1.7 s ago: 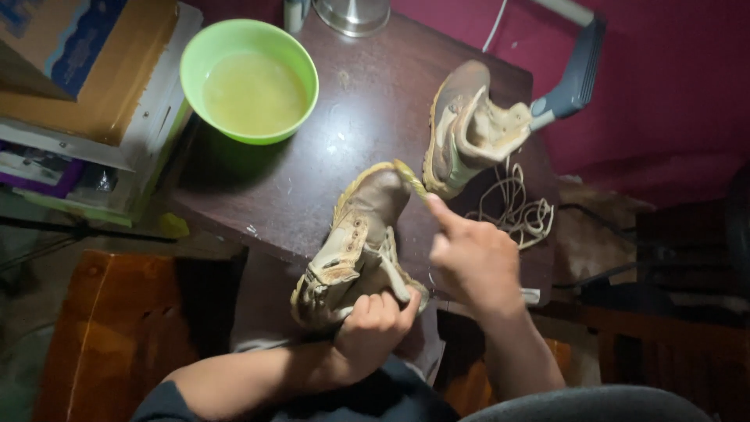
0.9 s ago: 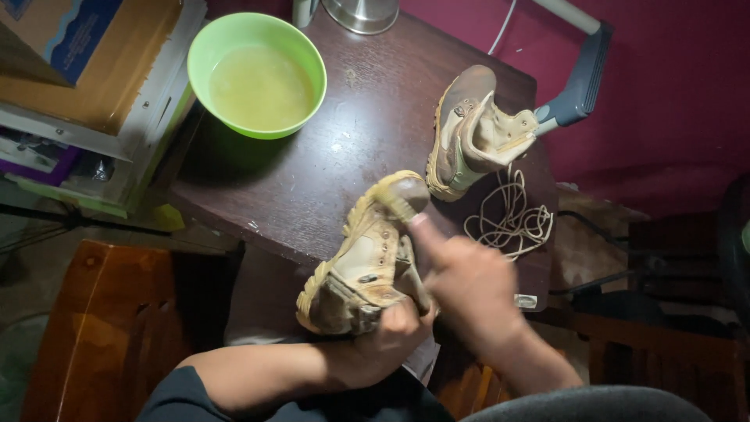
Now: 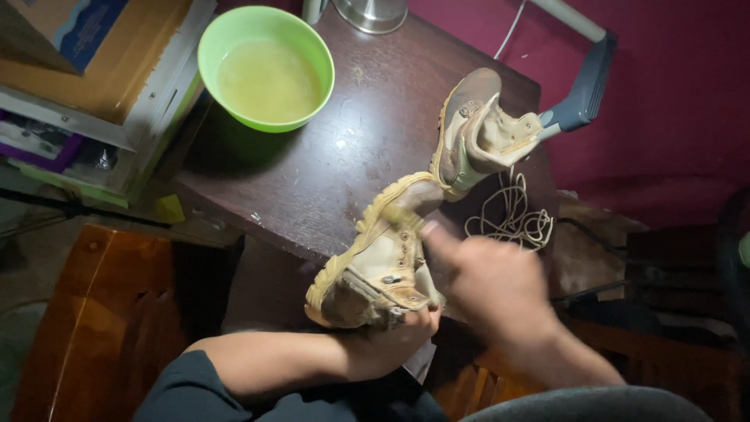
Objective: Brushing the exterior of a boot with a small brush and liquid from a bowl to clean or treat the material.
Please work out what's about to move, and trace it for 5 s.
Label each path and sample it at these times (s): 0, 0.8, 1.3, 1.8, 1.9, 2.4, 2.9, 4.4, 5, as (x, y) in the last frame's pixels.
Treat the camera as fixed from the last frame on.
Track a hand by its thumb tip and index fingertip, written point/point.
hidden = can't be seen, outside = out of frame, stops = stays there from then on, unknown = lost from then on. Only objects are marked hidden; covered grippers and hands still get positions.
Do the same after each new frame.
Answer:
tan hiking boot: (375, 256) (373, 250) (380, 247) (374, 252) (377, 253) (371, 244) (374, 221) (348, 211) (328, 204)
yellow toothbrush: (414, 224) (429, 210) (458, 205) (427, 214) (456, 208) (419, 216) (427, 190) (416, 221) (398, 202)
left hand: (413, 313)/(414, 300) (423, 310)/(428, 296) (427, 301)/(425, 309) (415, 309)/(414, 317) (427, 304)/(422, 317) (418, 302)/(421, 310) (402, 278)/(401, 283) (343, 228)/(311, 200) (304, 196)/(280, 172)
right hand: (442, 278)/(425, 234) (465, 273)/(436, 222) (473, 259)/(467, 220) (441, 270)/(438, 226) (462, 262)/(457, 220) (453, 259)/(440, 222) (450, 241)/(438, 202) (455, 250)/(437, 225) (428, 242)/(412, 216)

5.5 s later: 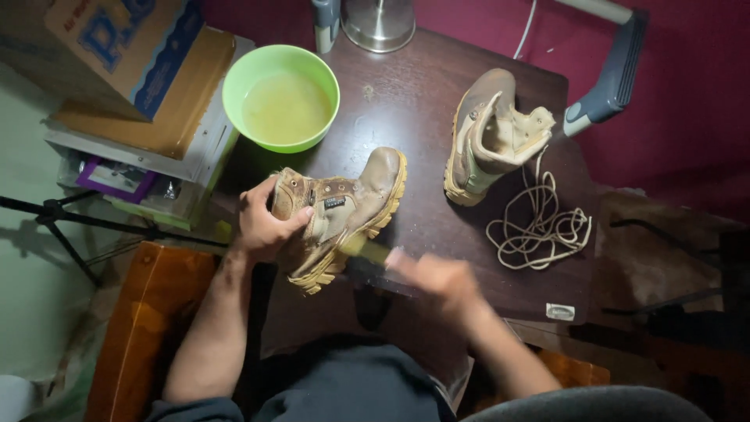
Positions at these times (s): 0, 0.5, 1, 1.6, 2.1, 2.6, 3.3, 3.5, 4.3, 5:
tan hiking boot: (336, 215) (345, 217) (336, 212) (338, 219) (339, 214) (340, 218) (339, 219) (336, 219) (336, 222) (327, 228)
yellow toothbrush: (375, 252) (429, 161) (418, 197) (414, 197) (389, 241) (389, 234) (401, 234) (374, 246) (311, 98) (326, 114)
left hand: (311, 212)/(293, 189) (323, 218)/(301, 185) (314, 212)/(294, 191) (327, 219)/(305, 191) (316, 213)/(304, 195) (314, 214)/(298, 191) (312, 207)/(299, 198) (312, 216)/(295, 195) (321, 258)/(299, 225) (303, 260)/(291, 240)
right hand: (423, 274)/(396, 252) (462, 199)/(444, 172) (445, 246)/(432, 215) (428, 251)/(422, 214) (428, 293)/(407, 256) (426, 268)/(403, 240) (424, 280)/(400, 251) (413, 265)/(387, 247) (327, 108)/(333, 106) (345, 127)/(332, 110)

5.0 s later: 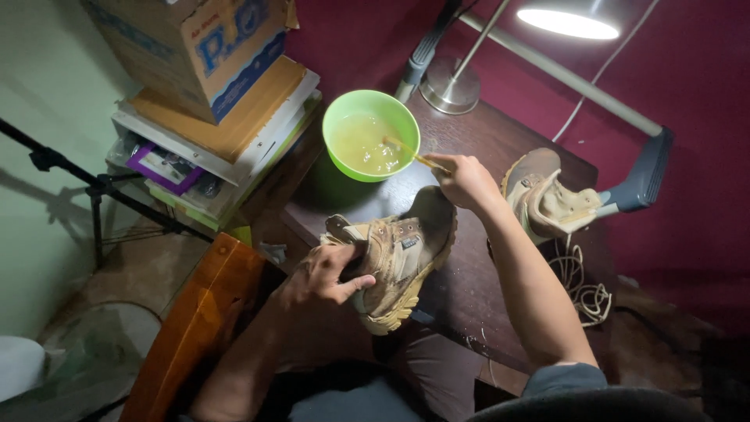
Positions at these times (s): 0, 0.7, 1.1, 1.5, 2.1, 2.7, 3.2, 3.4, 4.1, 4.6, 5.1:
tan hiking boot: (398, 256) (402, 259) (397, 255) (394, 254) (392, 252) (418, 237) (439, 237) (445, 238) (451, 237) (433, 238) (434, 237)
yellow toothbrush: (418, 158) (414, 154) (416, 153) (411, 147) (412, 152) (475, 246) (438, 294) (469, 255) (444, 271) (469, 258) (463, 263)
left hand: (372, 280)/(362, 260) (371, 253)/(359, 262) (370, 241)/(371, 222) (361, 249)/(356, 234) (363, 244)/(342, 262) (401, 213)/(384, 226) (422, 203)/(402, 224) (421, 203)/(405, 225) (432, 204)/(425, 221) (417, 203)/(414, 206) (412, 198)/(413, 208)
right hand: (434, 173)/(423, 156) (437, 169)/(421, 158) (437, 165)/(424, 156) (434, 164)/(422, 153) (433, 170)/(422, 155) (491, 293)/(482, 257) (478, 323)/(464, 290) (488, 308)/(480, 272) (485, 306)/(463, 283) (519, 287)/(489, 266) (507, 291)/(479, 269)

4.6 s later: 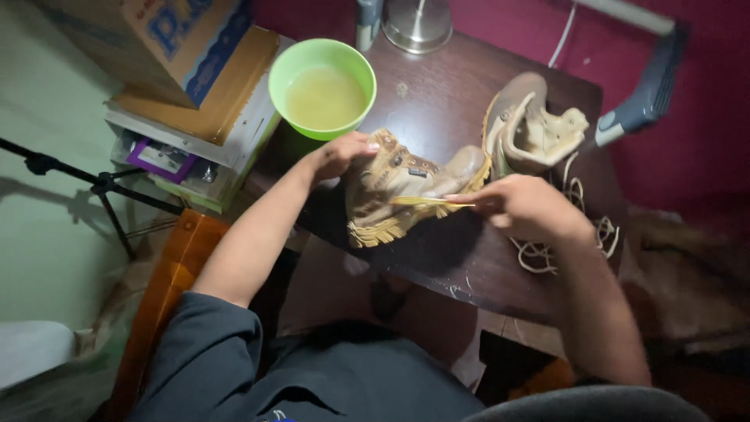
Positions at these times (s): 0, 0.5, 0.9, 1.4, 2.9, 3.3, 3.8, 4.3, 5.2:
yellow toothbrush: (431, 202) (426, 207) (373, 233) (446, 179) (413, 190) (386, 211) (372, 204) (377, 197) (446, 188)
left hand: (381, 151)/(382, 156) (379, 148)/(384, 158) (384, 147)/(387, 161) (378, 148)/(381, 155) (365, 146)/(375, 149) (366, 142)/(371, 154) (332, 111)/(392, 150) (331, 115)/(395, 164) (380, 200)/(359, 188)
right hand: (486, 227)/(454, 207) (473, 231)/(444, 212) (423, 265)/(404, 231) (454, 242)/(446, 202) (452, 212)/(424, 196) (439, 229)/(410, 214) (423, 230)/(397, 209) (428, 228)/(405, 206) (454, 249)/(446, 207)

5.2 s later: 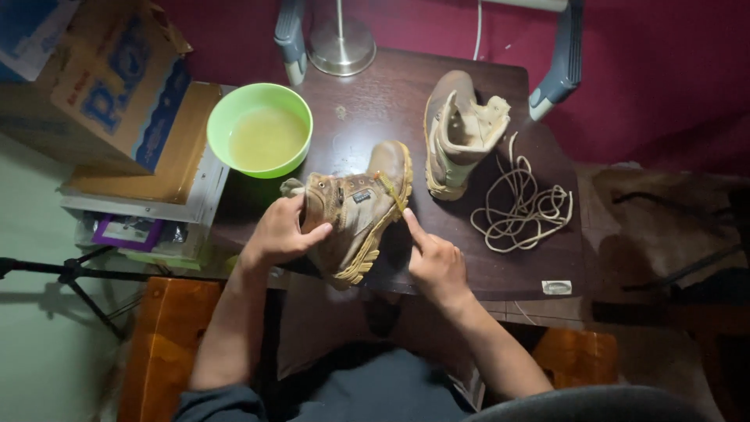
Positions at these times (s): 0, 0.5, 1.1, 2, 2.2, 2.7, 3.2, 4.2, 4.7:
tan hiking boot: (354, 211) (343, 213) (336, 212) (319, 213) stops
yellow toothbrush: (395, 197) (379, 218) (393, 192) (387, 200) (393, 181) (384, 151) (387, 176) (348, 276) (381, 208)
left hand: (334, 226)/(312, 219) (330, 239)/(301, 233) (321, 229)/(298, 227) (297, 227)/(288, 211) (298, 230)/(289, 213) (294, 227)/(284, 213) (301, 229)/(282, 211) (300, 226)/(287, 204) (304, 226)/(282, 205)
right hand: (418, 252)/(400, 215) (423, 259)/(397, 228) (424, 240)/(406, 211) (426, 229)/(401, 207) (424, 211)/(397, 192) (413, 194)/(395, 168) (418, 224)/(398, 198) (394, 304)/(366, 281) (414, 257)/(391, 231)

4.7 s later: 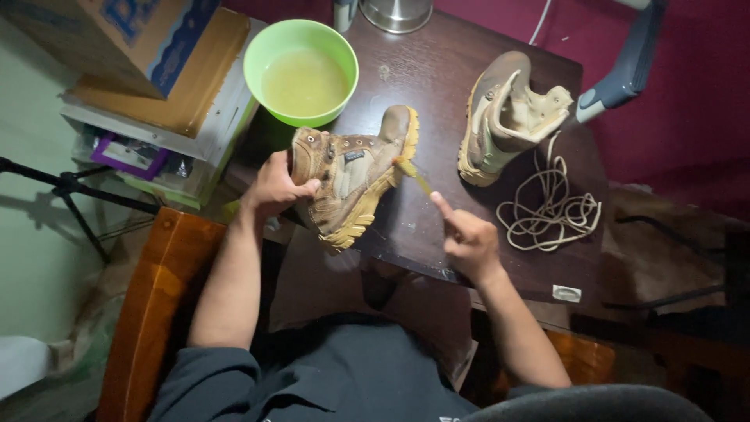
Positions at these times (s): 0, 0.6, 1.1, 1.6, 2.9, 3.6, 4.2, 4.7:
tan hiking boot: (353, 172) (357, 180) (355, 180) (366, 184) (371, 192) (342, 194) (371, 189) (375, 184)
yellow toothbrush: (420, 182) (395, 189) (404, 191) (358, 278) (386, 239) (410, 216) (425, 246) (438, 269)
left hand: (332, 187)/(309, 160) (319, 167)/(311, 189) (321, 171)/(304, 189) (337, 166)/(316, 192) (346, 164)/(324, 177) (342, 228)/(345, 217) (429, 245)/(408, 202) (433, 231)/(411, 192)
right hand: (443, 239)/(425, 208) (431, 234)/(409, 202) (433, 244)/(413, 215) (419, 295)/(383, 275) (445, 267)/(407, 238) (446, 259)/(426, 220) (425, 272)/(425, 254) (452, 299)/(447, 265)

